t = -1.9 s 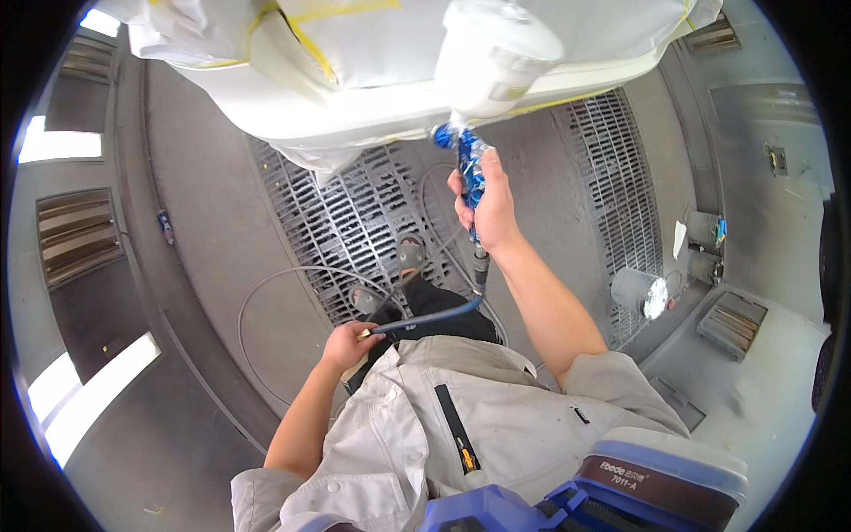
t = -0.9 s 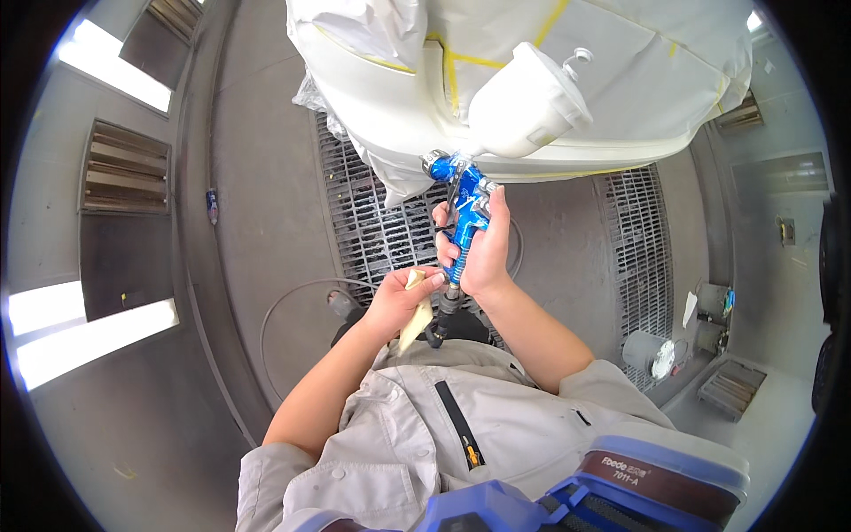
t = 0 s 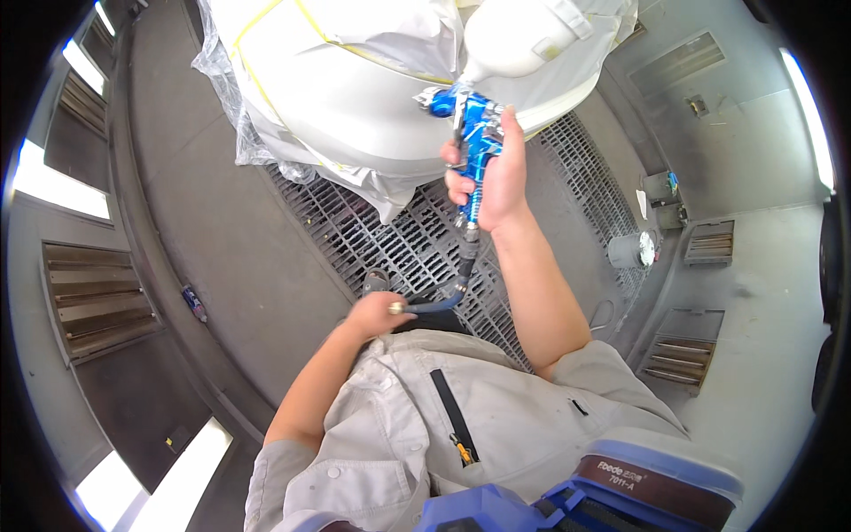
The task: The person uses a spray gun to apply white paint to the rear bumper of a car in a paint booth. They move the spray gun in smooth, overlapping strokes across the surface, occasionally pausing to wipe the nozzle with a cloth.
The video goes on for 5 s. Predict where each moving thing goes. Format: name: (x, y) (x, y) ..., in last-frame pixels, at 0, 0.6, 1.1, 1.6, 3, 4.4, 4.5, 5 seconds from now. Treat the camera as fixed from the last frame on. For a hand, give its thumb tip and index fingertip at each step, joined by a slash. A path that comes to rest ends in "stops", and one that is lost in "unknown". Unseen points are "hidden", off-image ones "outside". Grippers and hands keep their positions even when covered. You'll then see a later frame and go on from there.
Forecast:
blue spray gun with white cup: (475, 109) (470, 113) (422, 161) (404, 192) (319, 218) (422, 244) (409, 234) (419, 224)
pale yellow cloth: (395, 310) (273, 317) (210, 301) (198, 307) (194, 326) (202, 319) (203, 321) (297, 324)
blue and grey air hose: (436, 306) (363, 312) (294, 288) (271, 284) (244, 300) (272, 295) (270, 305) (358, 320)
left hand: (412, 318)/(400, 314) (289, 319)/(282, 314) (235, 280)/(226, 286) (220, 279)/(212, 294) (209, 298)/(205, 309) (229, 303)/(226, 309) (232, 305)/(229, 307) (329, 307)/(334, 306)
right hand: (512, 111)/(463, 134) (504, 127)/(447, 147) (436, 178)/(392, 183) (407, 212)/(374, 208) (334, 232)/(302, 230) (420, 262)/(388, 252) (419, 251)/(382, 246) (434, 240)/(388, 238)

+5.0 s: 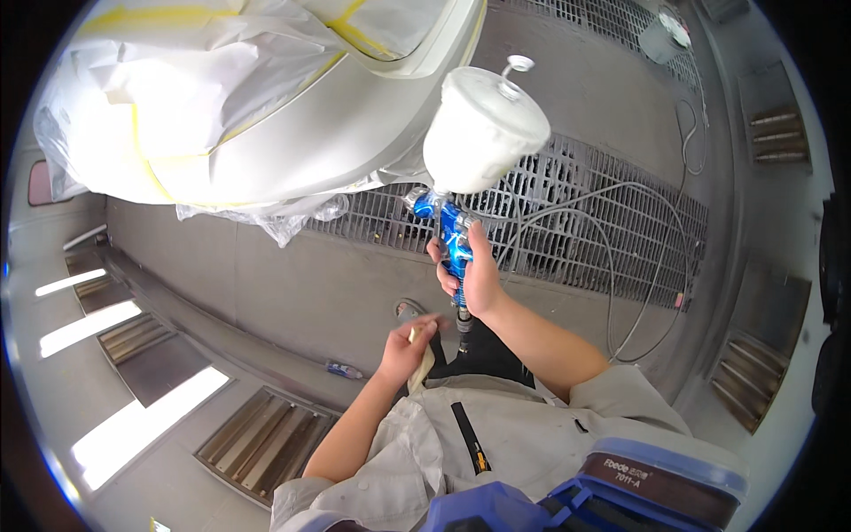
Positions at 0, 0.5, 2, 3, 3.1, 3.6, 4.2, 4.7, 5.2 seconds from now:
blue spray gun with white cup: (449, 213) (448, 219) (446, 219) (457, 239) (459, 243) (467, 255) (459, 255) stops
pale yellow cloth: (420, 364) (444, 347) (393, 352) (388, 272) (388, 271) (391, 264) (381, 265) (380, 265) (377, 260)
blue and grey air hose: (460, 351) (462, 342) (420, 280) (420, 301) (420, 301) (424, 307) stops
left hand: (436, 330)/(441, 323) (450, 313)/(453, 312) (400, 337)/(406, 332) (391, 254)/(388, 255) (391, 253)/(388, 254) (393, 248)/(389, 250) (380, 250)/(376, 251) (375, 249)/(373, 248) (368, 245)/(371, 248)
right hand: (476, 217)/(434, 248) (476, 228)/(432, 250) (471, 232)/(438, 203) (487, 257)/(441, 252) (490, 263)/(442, 258) (491, 279)/(457, 239) (487, 279)/(443, 269) (480, 283)/(441, 258) (489, 281)/(443, 271)

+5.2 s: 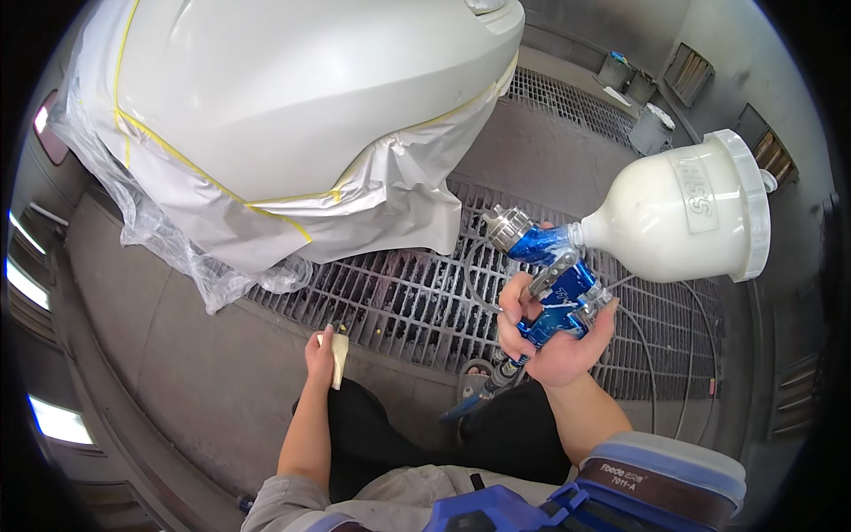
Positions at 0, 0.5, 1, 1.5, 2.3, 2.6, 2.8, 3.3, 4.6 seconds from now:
blue spray gun with white cup: (566, 255) (560, 252) (558, 254) (561, 253) (564, 254) (560, 253) (557, 253) (562, 255) (551, 247)
pale yellow cloth: (339, 358) (354, 360) (354, 356) (359, 356) (352, 356) (351, 360) (354, 364) (357, 367) (463, 382)
blue and grey air hose: (460, 410) (454, 414) (456, 412) (459, 408) (460, 412) (457, 414) (460, 413) (467, 410) (481, 414)
left hand: (329, 329)/(332, 338) (351, 332)/(353, 335) (349, 337)/(350, 336) (349, 334)/(357, 337) (333, 330)/(342, 333) (337, 329)/(344, 341) (350, 335)/(347, 348) (360, 339)/(356, 343) (489, 363)/(491, 348)
right hand: (634, 294)/(522, 301) (623, 286)/(519, 306) (622, 286)/(519, 309) (625, 287)/(521, 311) (625, 290)/(524, 278) (624, 289)/(516, 302) (623, 289)/(514, 302) (623, 291)/(532, 242) (613, 282)/(522, 231)

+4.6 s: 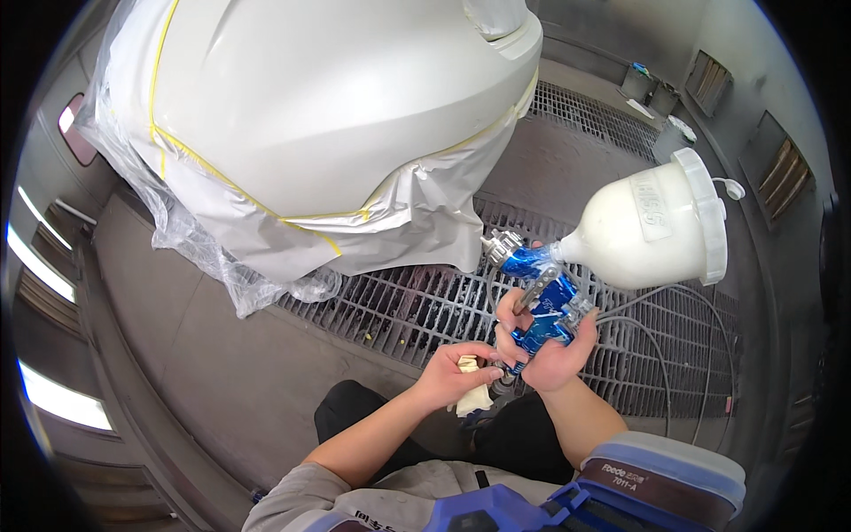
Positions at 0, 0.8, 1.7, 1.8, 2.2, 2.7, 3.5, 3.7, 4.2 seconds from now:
blue spray gun with white cup: (552, 271) (548, 274) (526, 264) (523, 266) (520, 265) stops
blue and grey air hose: (481, 419) (484, 418) (497, 408) (495, 413) (496, 411) (488, 421) (499, 423) stops
left hand: (497, 375)/(500, 361) (492, 372)/(500, 367) (481, 359)/(488, 356) (478, 361)/(485, 359) (477, 363)/(484, 359) stops
right hand: (607, 305)/(528, 255) (605, 306)/(529, 256) (583, 294)/(495, 307) (581, 292)/(496, 310) (578, 287)/(496, 312) (576, 287)/(493, 311) (580, 288)/(492, 306) (573, 284)/(496, 309) (568, 283)/(491, 303)

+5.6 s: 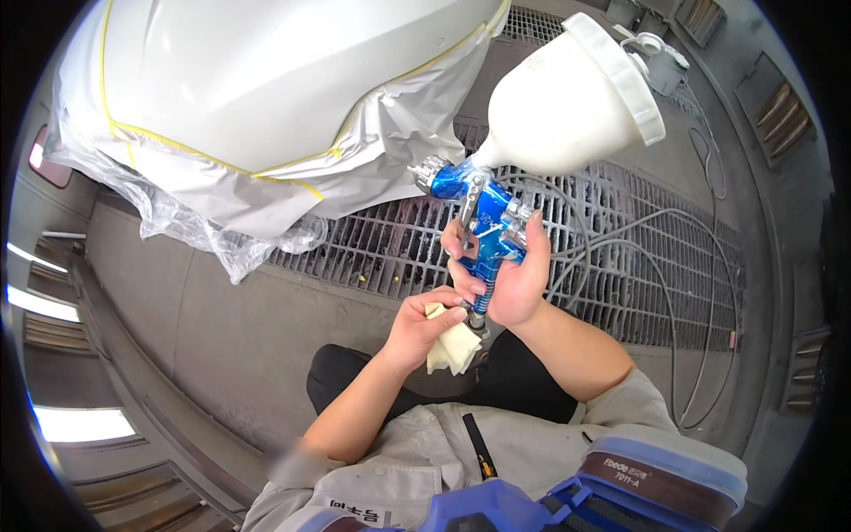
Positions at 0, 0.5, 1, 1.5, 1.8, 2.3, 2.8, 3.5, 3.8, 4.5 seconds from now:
blue spray gun with white cup: (483, 190) (484, 187) (480, 186) (487, 186) (487, 184) (485, 167) (482, 156) (456, 162) (438, 180) (431, 193)
pale yellow cloth: (452, 343) (455, 345) (453, 346) (455, 346) (455, 348) (451, 343) (442, 345) stops
blue and grey air hose: (476, 363) (474, 367) (472, 367) (474, 366) (473, 368) (469, 362) (472, 340) (478, 334) (480, 344) (464, 347)
left hand: (461, 311)/(466, 305) (463, 310)/(468, 306) (461, 311)/(470, 308) (464, 311)/(471, 308) (464, 310)/(471, 308) (453, 302)/(464, 294) (441, 306)/(453, 296) (423, 296)/(436, 289) (423, 290)/(436, 287) (433, 305)/(439, 300)
right hand: (543, 206)/(457, 231) (548, 205)/(462, 239) (544, 204)/(457, 237) (551, 206)/(464, 239) (549, 206)/(464, 235) (533, 187)/(467, 214) (534, 165)/(463, 189) (481, 159)/(432, 189) (466, 170)/(419, 202) (464, 194)/(418, 224)

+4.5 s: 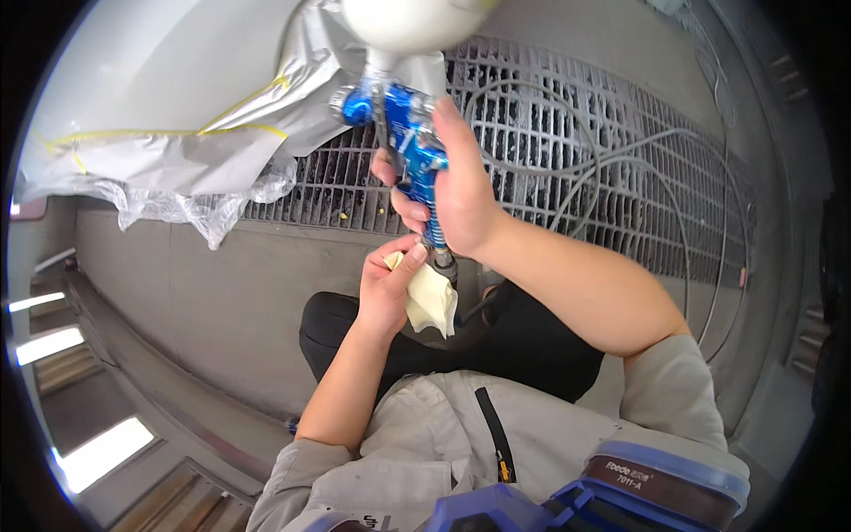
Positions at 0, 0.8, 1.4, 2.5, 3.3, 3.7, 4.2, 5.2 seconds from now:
blue spray gun with white cup: (396, 104) (300, 167) (241, 181) (256, 76) (151, 59) outside hidden outside
pale yellow cloth: (429, 298) (386, 322) (356, 309) (382, 307) (383, 306) (383, 303) (379, 309) (385, 329)
blue and grey air hose: (465, 318) (367, 338) (350, 347) (362, 326) (338, 364) (342, 367) (395, 370) (475, 246)
left hand: (421, 250)/(429, 241) (375, 276)/(387, 269) (320, 279)/(331, 267) (365, 275)/(373, 286) (368, 276)/(371, 285) (373, 273)/(374, 282) (370, 281)/(371, 286) (406, 287)/(407, 292)
right hand: (446, 99)/(384, 150) (354, 166)/(316, 217) (258, 186)/(267, 217) (308, 75)/(295, 140) (177, 25)/(204, 119) outside/(249, 67) unknown

